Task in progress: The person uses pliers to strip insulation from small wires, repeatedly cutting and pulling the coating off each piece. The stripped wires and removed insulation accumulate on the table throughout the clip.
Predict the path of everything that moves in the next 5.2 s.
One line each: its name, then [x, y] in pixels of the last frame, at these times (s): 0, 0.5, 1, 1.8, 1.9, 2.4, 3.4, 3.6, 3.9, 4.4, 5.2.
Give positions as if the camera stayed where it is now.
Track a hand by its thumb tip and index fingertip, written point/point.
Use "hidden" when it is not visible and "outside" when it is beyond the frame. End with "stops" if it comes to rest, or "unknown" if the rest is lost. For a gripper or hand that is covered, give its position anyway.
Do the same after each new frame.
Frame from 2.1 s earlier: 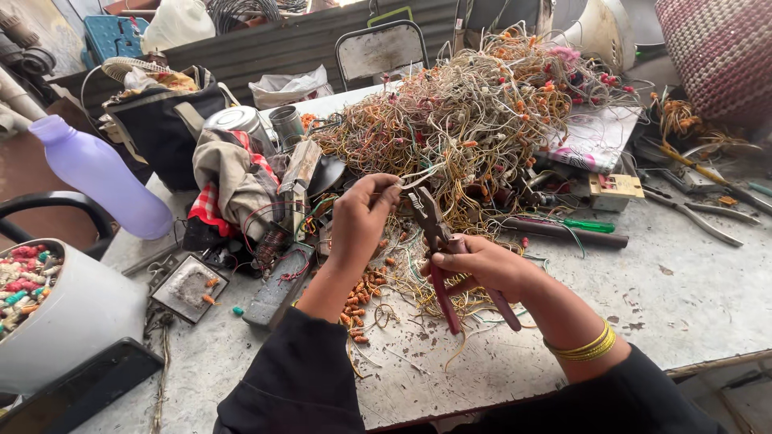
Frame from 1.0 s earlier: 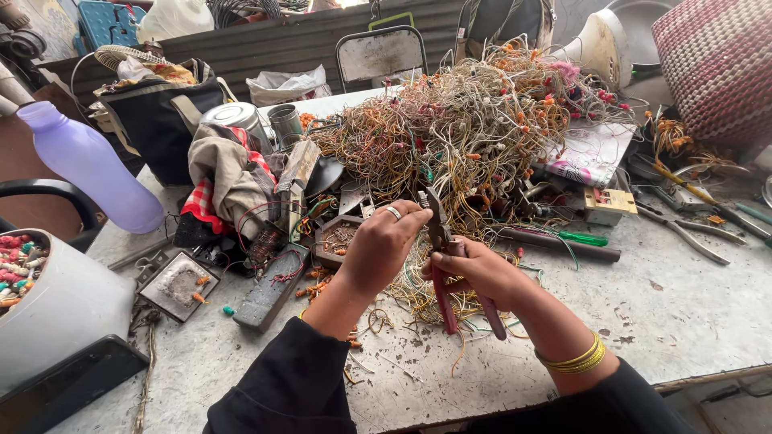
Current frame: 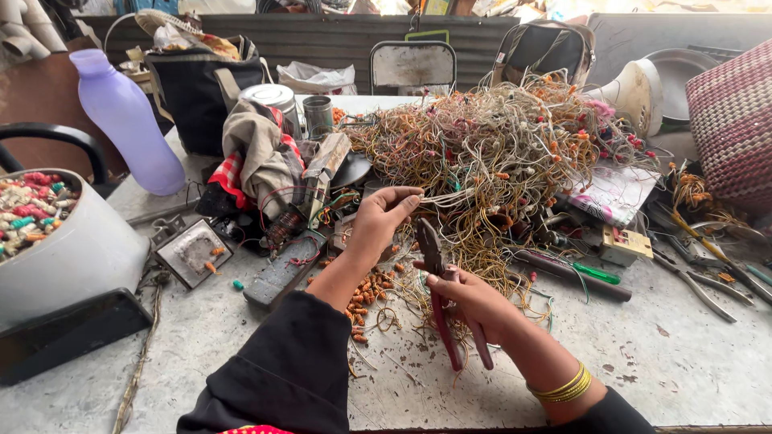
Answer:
red-handled pliers: [444, 282] [450, 273] [457, 271] [464, 269] [474, 264] [520, 245] [603, 223] [587, 224] [527, 221] [465, 247] [459, 224]
white wire with small bulb: [434, 197] [442, 221] [447, 234] [433, 206] [415, 218] [416, 245] hidden hidden hidden hidden hidden
wire piece with teal bulb: hidden hidden hidden [449, 194] [449, 194] [449, 194] [462, 177] [452, 177] [462, 180] [455, 179] [449, 186]
left hand: [415, 198]/[421, 193] [436, 226]/[437, 218] [444, 235]/[443, 228] [429, 213]/[430, 203] [410, 227]/[409, 219] [409, 243]/[412, 240] [460, 193]/[446, 184] [454, 190]/[447, 180] [450, 183]/[449, 178] [441, 181]/[440, 181] [447, 195]/[442, 185]
right hand: [429, 277]/[422, 276] [444, 267]/[429, 257] [447, 266]/[439, 266] [452, 265]/[436, 256] [463, 257]/[448, 248] [518, 229]/[499, 214] [625, 205]/[588, 183] [601, 206]/[567, 189] [538, 210]/[503, 206] [458, 252]/[451, 253] [443, 225]/[444, 230]

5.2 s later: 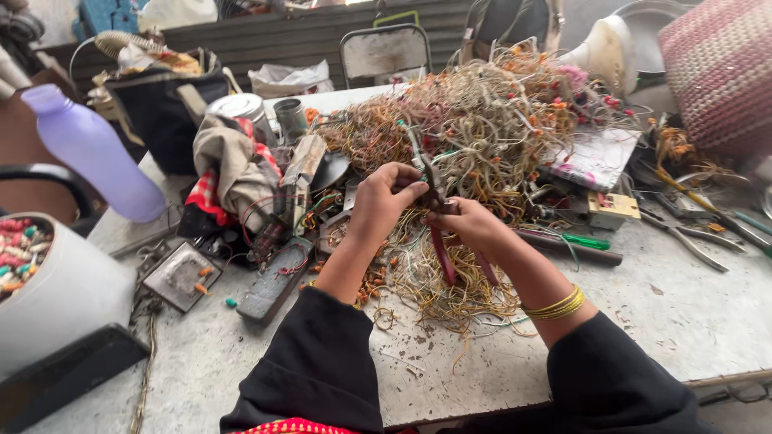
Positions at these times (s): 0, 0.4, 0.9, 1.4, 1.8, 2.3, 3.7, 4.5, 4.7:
red-handled pliers: [444, 211] [444, 216] [445, 216] [442, 216] [447, 216] [482, 190] [496, 207] [491, 203] [481, 205]
small teal bulb holder: [402, 123] [402, 123] [402, 123] [402, 123] [402, 123] [402, 123] [402, 123] [413, 135] [409, 146]
left hand: [425, 185]/[419, 176] [415, 186]/[413, 176] [415, 185]/[411, 178] [415, 186]/[414, 177] [424, 183]/[421, 176] [356, 226]/[364, 215] [471, 216]/[472, 215] [405, 155]/[414, 140] [392, 136]/[395, 133]
right hand: [427, 215]/[430, 219] [429, 229]/[425, 213] [437, 234]/[434, 213] [434, 227]/[432, 212] [427, 225]/[424, 212] [464, 194]/[463, 188] [491, 194]/[479, 188] [485, 187]/[477, 186] [470, 196]/[459, 182]

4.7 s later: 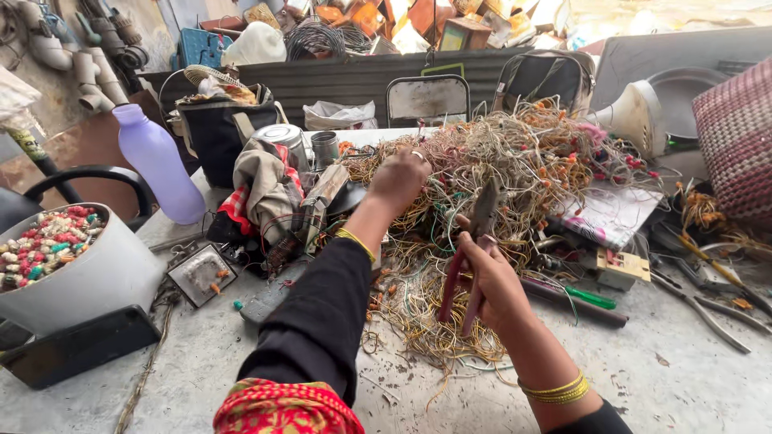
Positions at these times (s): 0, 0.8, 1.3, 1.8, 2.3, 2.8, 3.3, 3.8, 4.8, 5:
red-handled pliers: [475, 247] [412, 299] [410, 300] [405, 300] [404, 298] [408, 300] [414, 301] [421, 292] [484, 250] [497, 255]
small teal bulb holder: [419, 185] [365, 244] [356, 261] [358, 261] [359, 260] [356, 261] [361, 263] [357, 269] hidden hidden
left hand: [409, 174]/[412, 172] [375, 252]/[374, 236] [379, 267]/[378, 257] [378, 266]/[377, 258] [378, 265]/[375, 258] [376, 266]/[372, 259] [380, 273]/[377, 265] [374, 270]/[376, 260] [350, 276]/[347, 273] [355, 260]/[355, 248]
right hand: [464, 236]/[458, 223] [402, 305]/[398, 300] [398, 304]/[395, 297] [395, 304]/[385, 292] [392, 311]/[383, 283] [396, 310]/[386, 291] [395, 309]/[392, 292] [402, 299]/[400, 286] [474, 244]/[469, 226] [487, 243]/[484, 228]

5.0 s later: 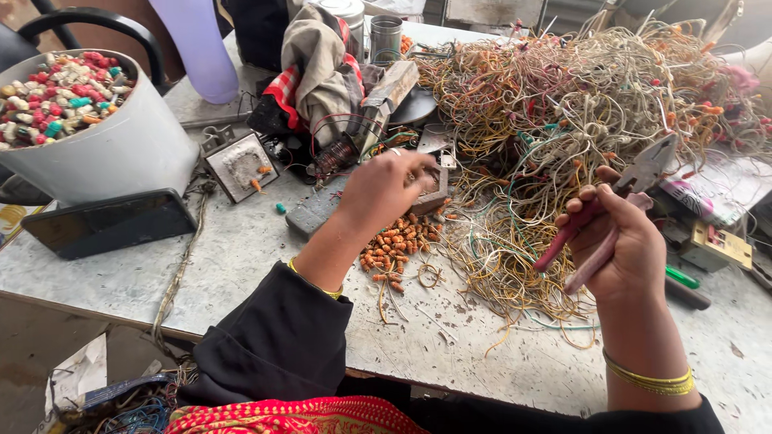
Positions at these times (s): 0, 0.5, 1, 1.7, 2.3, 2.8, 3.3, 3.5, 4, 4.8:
red-handled pliers: [615, 205] [622, 201] [535, 229] [635, 182] [635, 181] [540, 204] [538, 210] [538, 211] [538, 210] [558, 205]
loose bunch of yellow wire scraps: [521, 275] [538, 292] [532, 291] [549, 295] [530, 278] stops
left hand: [431, 182]/[430, 167] [509, 284]/[521, 268] [470, 220]/[475, 212] [551, 280]/[564, 255] [567, 232]/[572, 222] [344, 110]/[359, 111] [454, 232]/[472, 223] [447, 238]/[463, 239] [446, 158]/[451, 155] [516, 168]/[492, 151]
right hand: [608, 189]/[605, 170] [613, 185]/[612, 166] [513, 244]/[515, 217] [607, 186]/[616, 158] [605, 185]/[615, 159] [518, 219]/[527, 194] [515, 223]/[522, 198] [514, 224]/[519, 201] [514, 222]/[520, 197] [536, 207]/[538, 186]

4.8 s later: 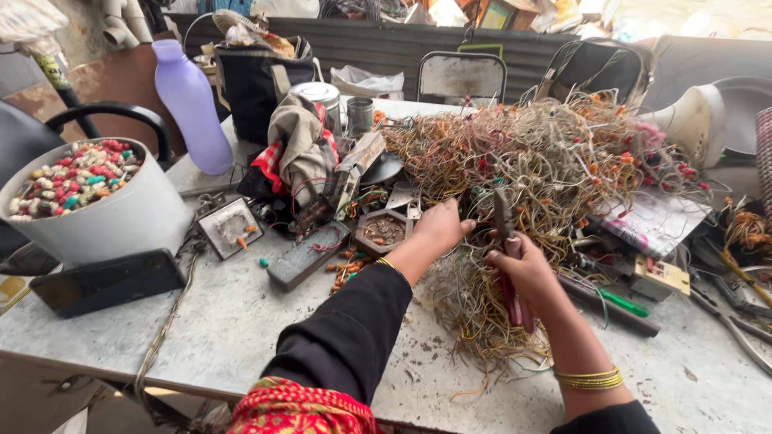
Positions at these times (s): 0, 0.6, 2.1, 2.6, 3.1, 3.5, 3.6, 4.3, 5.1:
short white and green wire: hidden [494, 166] [253, 219] [247, 208] [261, 204] [258, 199] [255, 197] [252, 204] [257, 199]
left hand: [474, 220]/[453, 206] [487, 163]/[484, 181] [228, 202]/[227, 198] [222, 207]/[225, 204] [229, 214]/[228, 211] [230, 212]/[228, 203] [227, 208]/[224, 198] [230, 218]/[227, 207] [228, 207]/[225, 199]

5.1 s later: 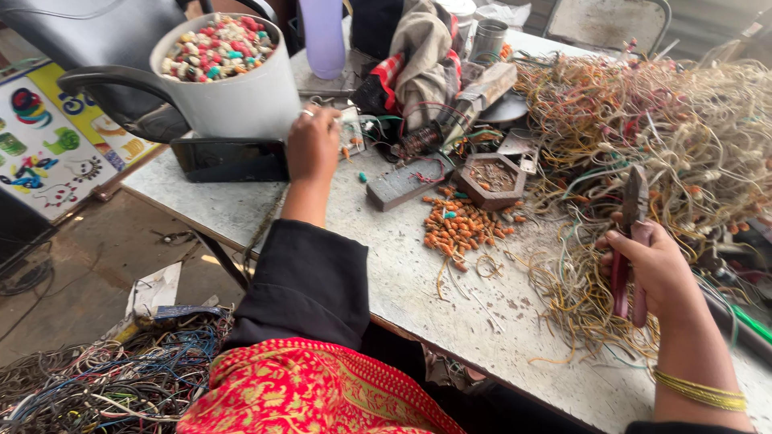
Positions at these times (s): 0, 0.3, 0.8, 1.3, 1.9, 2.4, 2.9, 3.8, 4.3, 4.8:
red-handled pliers: [633, 236] [656, 229] outside [609, 253] [615, 242] [574, 250] [581, 250] stops
short white and green wire: [367, 118] [412, 109] hidden hidden hidden hidden hidden hidden hidden hidden
short yellow wire with bulb: hidden hidden hidden hidden [543, 178] [557, 170] [577, 169] [589, 189] [578, 188] [580, 193]
left hand: [338, 120]/[337, 110] [389, 117]/[383, 107] [606, 229]/[607, 219] [526, 207]/[529, 193] [540, 174]/[531, 165] [552, 163]/[561, 151] [568, 173]/[573, 159] [579, 196]/[594, 181] [569, 197]/[585, 180] [569, 204]/[584, 188]
right hand: [613, 233]/[615, 218] [638, 229]/[638, 212] [756, 223]/[762, 209] [592, 253]/[590, 243] [597, 242]/[593, 228] [555, 255]/[565, 234] [566, 253]/[578, 230] [575, 259]/[591, 225] [574, 258]/[582, 230] [571, 255]/[581, 230]

